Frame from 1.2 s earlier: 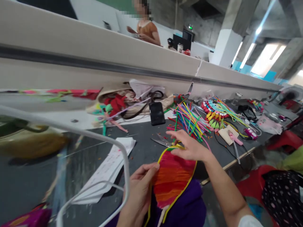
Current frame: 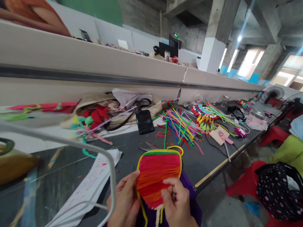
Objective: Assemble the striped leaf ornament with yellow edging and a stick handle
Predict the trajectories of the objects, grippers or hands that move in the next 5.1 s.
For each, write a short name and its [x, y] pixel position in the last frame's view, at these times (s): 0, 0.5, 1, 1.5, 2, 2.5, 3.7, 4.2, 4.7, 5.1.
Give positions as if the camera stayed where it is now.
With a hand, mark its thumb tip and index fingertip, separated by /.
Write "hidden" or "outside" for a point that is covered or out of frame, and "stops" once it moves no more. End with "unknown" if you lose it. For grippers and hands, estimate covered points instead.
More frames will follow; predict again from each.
striped leaf ornament with yellow edging and stick handle: [158, 178] [158, 178] [157, 180] [152, 183] [158, 179] [159, 179] [173, 170] [176, 169] stops
left hand: [141, 173]/[136, 174] [140, 174]/[136, 176] [142, 174]/[138, 177] [141, 175]/[138, 178] [139, 175]/[136, 178] [140, 175]/[137, 178] [150, 174]/[149, 174] [151, 176]/[149, 174] stops
right hand: [163, 192]/[160, 187] [163, 200]/[158, 198] [161, 180]/[156, 174] [158, 165]/[154, 167] [163, 189]/[164, 194] [168, 199]/[169, 205] [174, 200]/[175, 199] [176, 200]/[176, 198] [176, 202]/[175, 198] [175, 203]/[175, 202]

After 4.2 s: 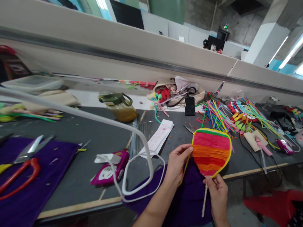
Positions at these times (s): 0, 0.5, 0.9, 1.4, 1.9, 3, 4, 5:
striped leaf ornament with yellow edging and stick handle: [211, 152] [212, 153] [212, 153] [214, 153] [214, 152] [204, 148] stops
left hand: [195, 149]/[192, 146] [195, 148]/[192, 146] [195, 149]/[193, 147] [196, 151]/[195, 149] [197, 152]/[195, 151] [196, 141]/[192, 139] [198, 143]/[197, 141] [198, 142]/[196, 141]
right hand: [207, 177]/[205, 175] [206, 178]/[205, 175] [205, 179]/[204, 178] [205, 179]/[204, 177] [205, 178]/[203, 178] [192, 177]/[191, 174] [224, 141]/[219, 140] [262, 147]/[264, 144]

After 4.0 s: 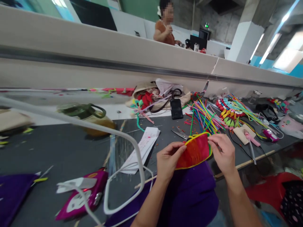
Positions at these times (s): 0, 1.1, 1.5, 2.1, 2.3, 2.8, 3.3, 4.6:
pink hot glue gun: [251, 138] [250, 138] [249, 137] [267, 135] [254, 144] [219, 154] [216, 153] [214, 152]
right hand: [211, 141]/[206, 141] [251, 140]/[253, 136] [251, 140]/[250, 137] [258, 137]/[258, 136] [245, 146]/[243, 143] [210, 155]/[210, 155] [209, 155]/[208, 153] [208, 155]/[208, 153]

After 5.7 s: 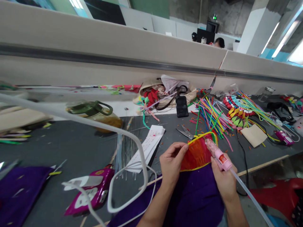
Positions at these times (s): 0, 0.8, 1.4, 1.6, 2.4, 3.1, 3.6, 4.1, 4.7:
pink hot glue gun: [220, 156] [219, 157] [218, 158] [217, 158] [215, 160] [213, 161] [213, 162] [211, 162] [209, 163]
right hand: [213, 159]/[213, 158] [212, 160]/[212, 159] [211, 161]/[210, 158] [210, 161]/[210, 160] [209, 162]/[209, 164] [208, 164]/[207, 165] [208, 164]/[208, 164] [207, 165]/[206, 166] [206, 166]/[204, 163]

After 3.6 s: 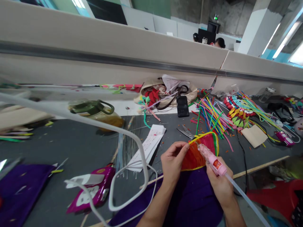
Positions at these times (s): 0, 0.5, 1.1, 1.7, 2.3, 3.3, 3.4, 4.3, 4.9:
pink hot glue gun: [214, 161] [212, 162] [210, 162] [209, 163] [232, 158] [260, 139] [259, 140] [262, 144] [262, 144]
right hand: [209, 164]/[208, 164] [208, 165]/[207, 166] [207, 165]/[205, 163] [205, 167]/[203, 164] [223, 159]/[220, 161] [262, 142]/[262, 136] [262, 144]/[261, 137] [201, 146]/[200, 136] [200, 147]/[199, 139]

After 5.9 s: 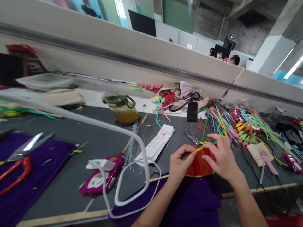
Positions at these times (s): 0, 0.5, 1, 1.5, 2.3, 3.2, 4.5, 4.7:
striped leaf ornament with yellow edging and stick handle: [201, 163] [201, 162] [202, 163] [207, 161] [214, 164] [206, 167] stops
left hand: [197, 151]/[195, 155] [197, 152]/[197, 155] [200, 152]/[200, 152] [196, 180]/[196, 182] [207, 150]/[204, 149] [208, 146]/[205, 145] [205, 146]/[202, 145] [204, 146]/[203, 145]
right hand: [204, 155]/[203, 148] [204, 154]/[202, 147] [203, 154]/[201, 150] [209, 152]/[207, 147] [222, 148]/[222, 146] [216, 153]/[216, 153] [211, 150]/[206, 147] [210, 151]/[204, 147]

